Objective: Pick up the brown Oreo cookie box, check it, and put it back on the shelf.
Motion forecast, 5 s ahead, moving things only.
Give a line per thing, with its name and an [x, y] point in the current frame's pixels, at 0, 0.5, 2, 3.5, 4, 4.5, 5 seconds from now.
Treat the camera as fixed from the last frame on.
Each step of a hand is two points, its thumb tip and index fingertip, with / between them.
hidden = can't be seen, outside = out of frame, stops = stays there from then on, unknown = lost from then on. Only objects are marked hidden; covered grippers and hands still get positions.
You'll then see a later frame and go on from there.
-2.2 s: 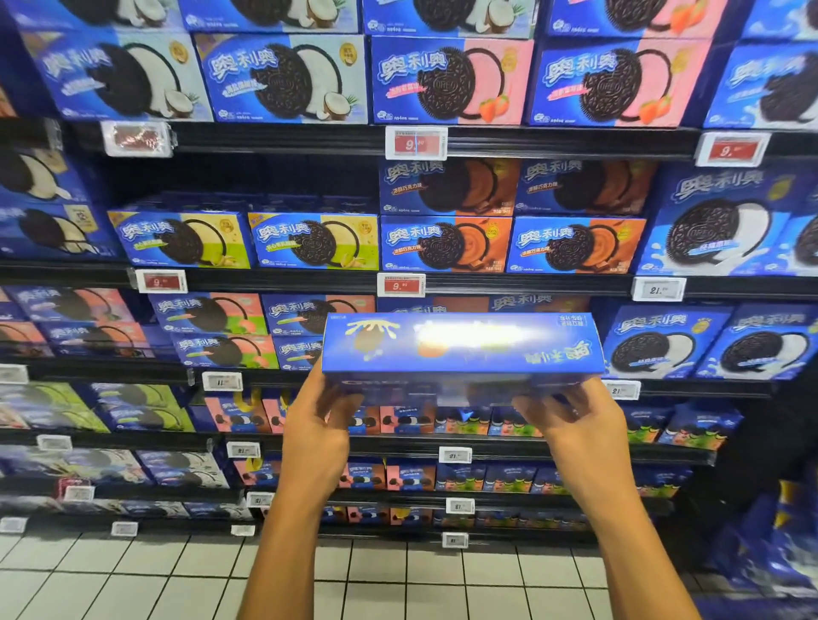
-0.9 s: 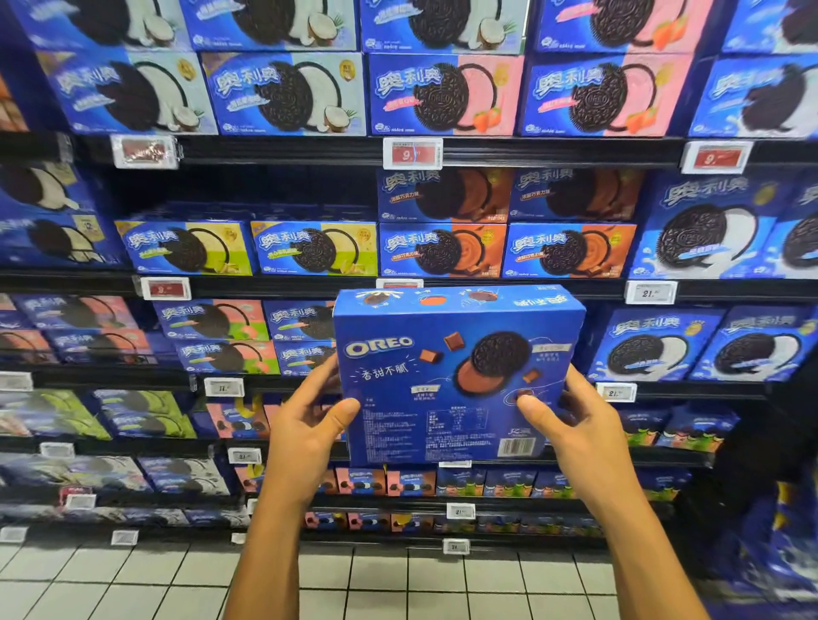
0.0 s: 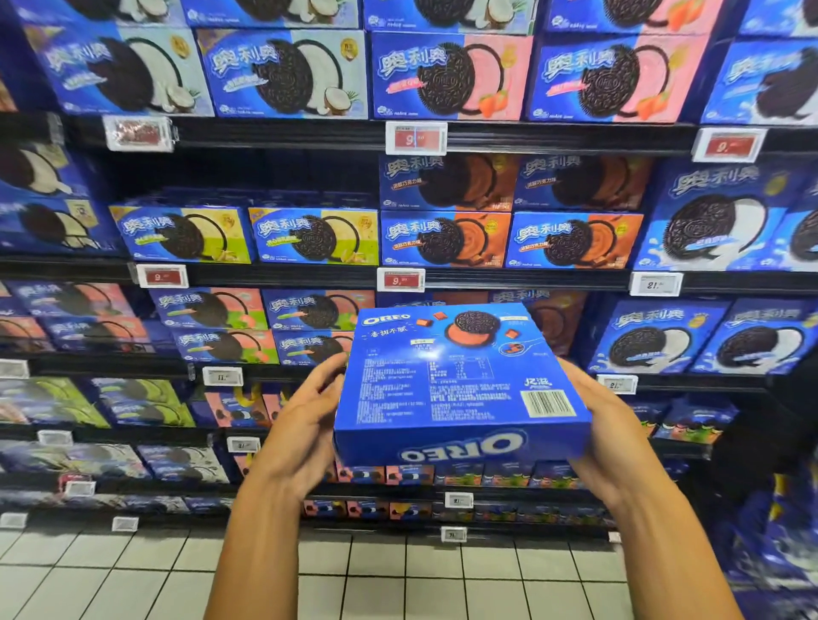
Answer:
brown and blue chocolate Oreo box: [458, 381] [454, 383] [432, 358] [436, 354] [435, 357] [437, 357] [428, 359]
left hand: [355, 381]/[362, 359] [355, 382]/[372, 369] [446, 362]/[415, 341] [347, 368]/[344, 341] [345, 370]/[343, 343] [348, 380]/[355, 358] [357, 398]/[368, 376]
right hand: [549, 369]/[525, 359] [536, 363]/[525, 364] [437, 404]/[468, 327] [516, 374]/[516, 340] [520, 370]/[516, 343] [512, 382]/[519, 335] [472, 404]/[501, 326]

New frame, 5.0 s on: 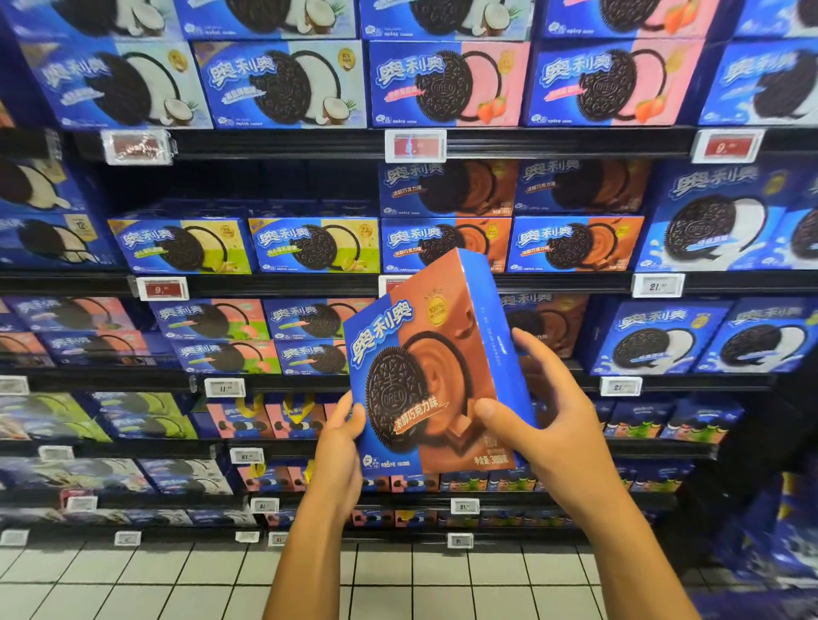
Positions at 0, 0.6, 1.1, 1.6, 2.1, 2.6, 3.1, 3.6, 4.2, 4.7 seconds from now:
brown and blue chocolate Oreo box: [435, 368] [459, 360] [467, 356] [473, 379] [478, 371] [503, 373] [547, 367] [587, 358] [573, 392] [555, 365]
left hand: [362, 409]/[373, 386] [353, 371]/[360, 343] [451, 374]/[427, 324] [412, 381]/[400, 343] [400, 398]/[395, 359] [437, 378]/[425, 342] [491, 352]/[485, 346] [519, 318]/[528, 337] [529, 383]/[518, 354] [514, 355]/[505, 331]
right hand: [482, 416]/[509, 336] [531, 375]/[529, 346] [513, 390]/[491, 376] [535, 392]/[528, 366] [548, 421]/[566, 360] [590, 404]/[590, 358] [638, 373]/[627, 348] [667, 325]/[645, 340] [638, 388]/[626, 370] [615, 361]/[607, 348]

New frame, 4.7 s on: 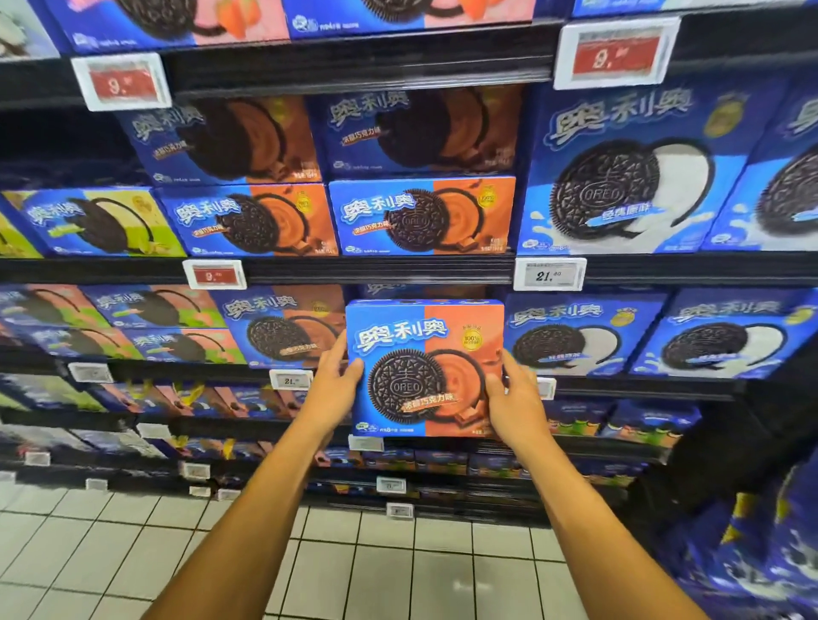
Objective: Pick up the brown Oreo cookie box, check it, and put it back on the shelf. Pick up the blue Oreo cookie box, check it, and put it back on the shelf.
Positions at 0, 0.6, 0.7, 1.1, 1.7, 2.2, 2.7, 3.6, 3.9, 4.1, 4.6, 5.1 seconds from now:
brown and blue chocolate Oreo box: [426, 368] [425, 343] [424, 339] stops
blue original Oreo box: [633, 173] [633, 173] [633, 173] [633, 173] [633, 173] [633, 173] [633, 173] [623, 178] [623, 179] [629, 178] [625, 178] [621, 185]
left hand: [359, 360]/[358, 327] [368, 334]/[369, 311] [369, 333]/[369, 310] [380, 340]/[374, 311] [380, 333]/[353, 307] [383, 334]/[380, 316] [484, 254]/[494, 227] [572, 172]/[549, 141] [571, 168]/[538, 146] [575, 162]/[556, 149] [585, 154]/[538, 147] [584, 146]/[538, 138]
right hand: [491, 370]/[495, 348] [491, 340]/[483, 330] [486, 341]/[481, 330] [474, 348]/[489, 320] [465, 346]/[487, 322] [500, 344]/[510, 321] [662, 265]/[669, 240] [696, 207]/[732, 174] [697, 203]/[731, 170] [697, 193]/[729, 170] [699, 205]/[725, 173] [705, 211]/[729, 183]

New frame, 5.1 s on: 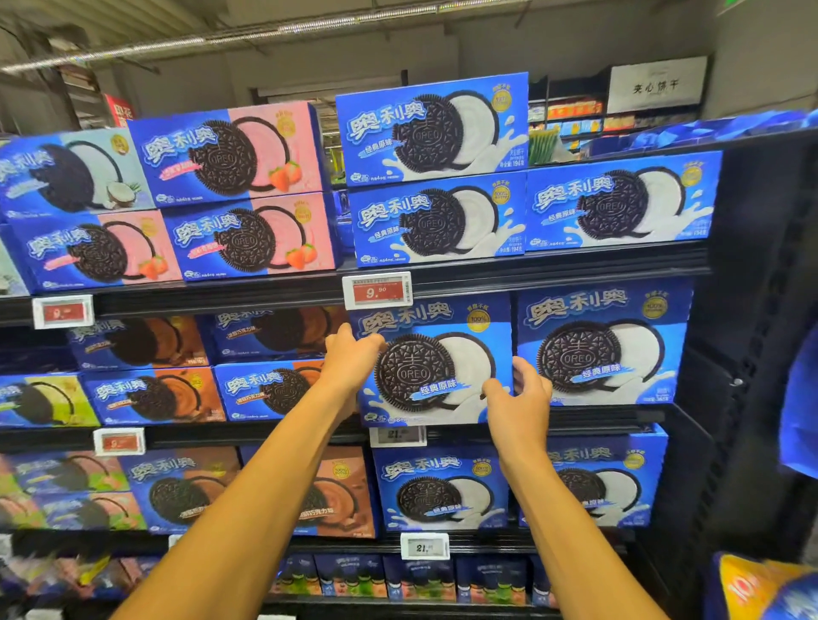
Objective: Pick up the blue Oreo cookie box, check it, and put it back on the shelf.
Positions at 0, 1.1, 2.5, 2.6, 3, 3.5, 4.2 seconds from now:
blue original Oreo box: [431, 362] [432, 356] [383, 488] [356, 491] [282, 496] [244, 496] [186, 523]
left hand: [383, 341]/[367, 331] [371, 326]/[365, 325] [290, 516]/[282, 475] [261, 518]/[253, 479] [188, 525]/[189, 486] [138, 531]/[173, 493] [92, 550]/[135, 511]
right hand: [490, 381]/[512, 357] [502, 370]/[520, 348] [460, 501]/[466, 464] [442, 502]/[444, 466] [361, 496]/[378, 452] [325, 509]/[343, 468] [247, 549]/[282, 497]

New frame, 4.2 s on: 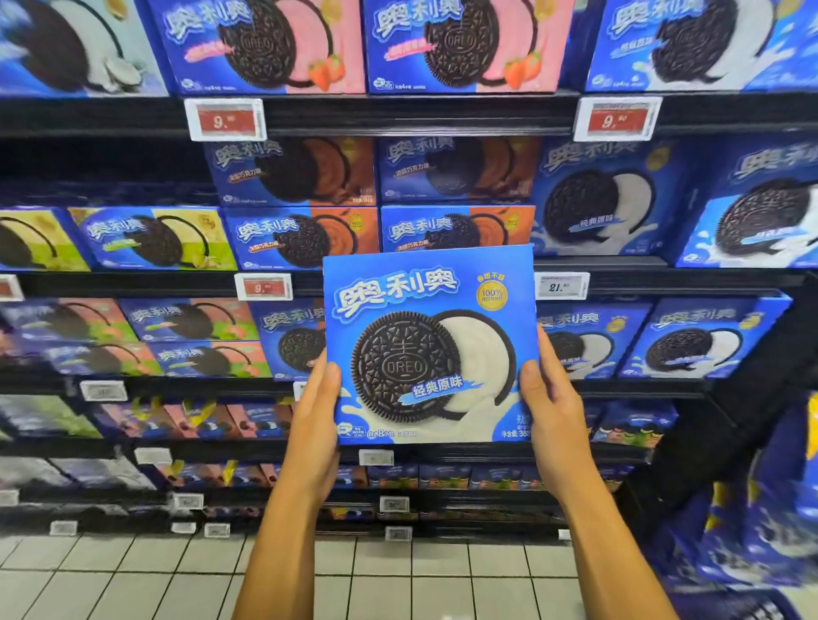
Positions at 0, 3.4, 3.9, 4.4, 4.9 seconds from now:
blue original Oreo box: [432, 345] [461, 315] [452, 313] [479, 292] [518, 308]
left hand: [337, 368]/[338, 343] [364, 311]/[417, 311] [361, 302]/[421, 303] [480, 270]/[498, 261] [514, 300]/[533, 272]
right hand: [524, 362]/[530, 323] [586, 293]/[539, 298] [574, 295]/[528, 308] [523, 300]/[484, 312] unknown

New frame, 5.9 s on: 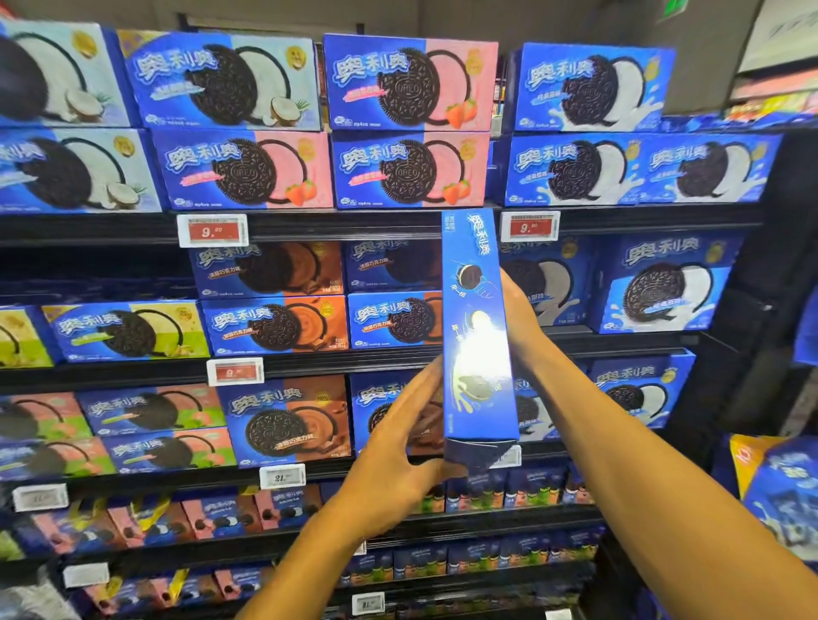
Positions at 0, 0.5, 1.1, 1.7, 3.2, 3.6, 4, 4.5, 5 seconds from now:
blue original Oreo box: [478, 339] [433, 349] [426, 349] [431, 350] [413, 299] [396, 301] [400, 302] [417, 312] [418, 319]
left hand: [474, 454]/[447, 361] [411, 363]/[417, 320] [328, 338]/[370, 326] [339, 316]/[380, 329] [325, 282]/[309, 245] [411, 305]/[371, 262] [378, 289]/[368, 238] [402, 306]/[410, 273] unknown
right hand: [476, 273]/[468, 287] [478, 336]/[451, 348] [509, 330]/[490, 343] [518, 314]/[491, 329] [496, 279]/[502, 233] [456, 287]/[454, 254] [423, 298]/[415, 249] [435, 308]/[435, 256] [485, 312]/[498, 268]

